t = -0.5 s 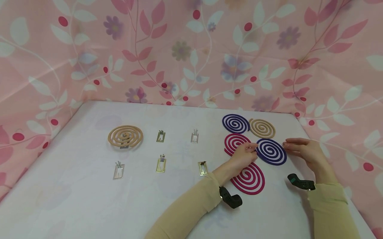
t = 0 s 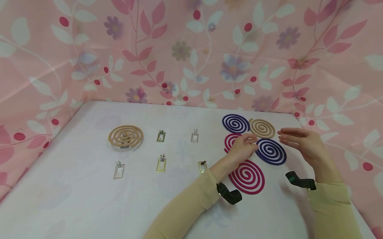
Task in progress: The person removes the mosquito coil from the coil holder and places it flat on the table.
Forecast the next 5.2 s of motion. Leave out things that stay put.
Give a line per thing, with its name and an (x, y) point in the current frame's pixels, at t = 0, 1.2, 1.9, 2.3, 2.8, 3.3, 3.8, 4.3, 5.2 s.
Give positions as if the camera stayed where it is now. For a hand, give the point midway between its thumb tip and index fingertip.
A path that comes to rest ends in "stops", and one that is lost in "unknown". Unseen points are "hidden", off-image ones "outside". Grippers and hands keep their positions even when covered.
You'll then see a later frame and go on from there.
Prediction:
left hand: (259, 141) (208, 134) (148, 130) (111, 123) (98, 128) (101, 130) (105, 131) stops
right hand: (281, 132) (232, 127) (203, 130) (176, 124) (152, 119) (147, 127) (141, 136) (140, 137) (140, 133)

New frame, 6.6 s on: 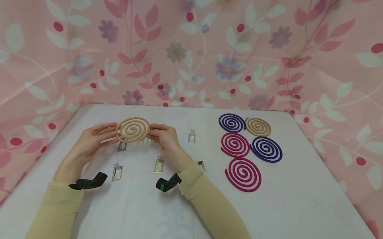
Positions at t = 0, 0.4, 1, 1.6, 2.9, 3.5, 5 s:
tan spiral mosquito coil: (133, 129) (150, 130) (169, 134) (187, 139) (236, 147) (252, 151) (272, 163)
left hand: (113, 129) (131, 128) (151, 132) (170, 138) (222, 146) (238, 147) (258, 161)
right hand: (147, 128) (163, 126) (183, 131) (201, 137) (251, 145) (266, 149) (284, 158)

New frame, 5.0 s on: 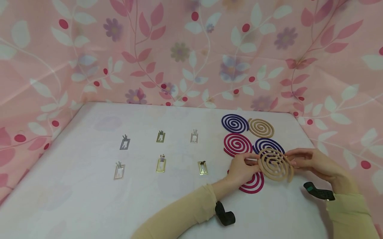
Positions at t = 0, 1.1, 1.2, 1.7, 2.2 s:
tan spiral mosquito coil: (275, 165) (282, 177) (282, 179) stops
left hand: (262, 163) (269, 173) stops
right hand: (288, 160) (295, 167) stops

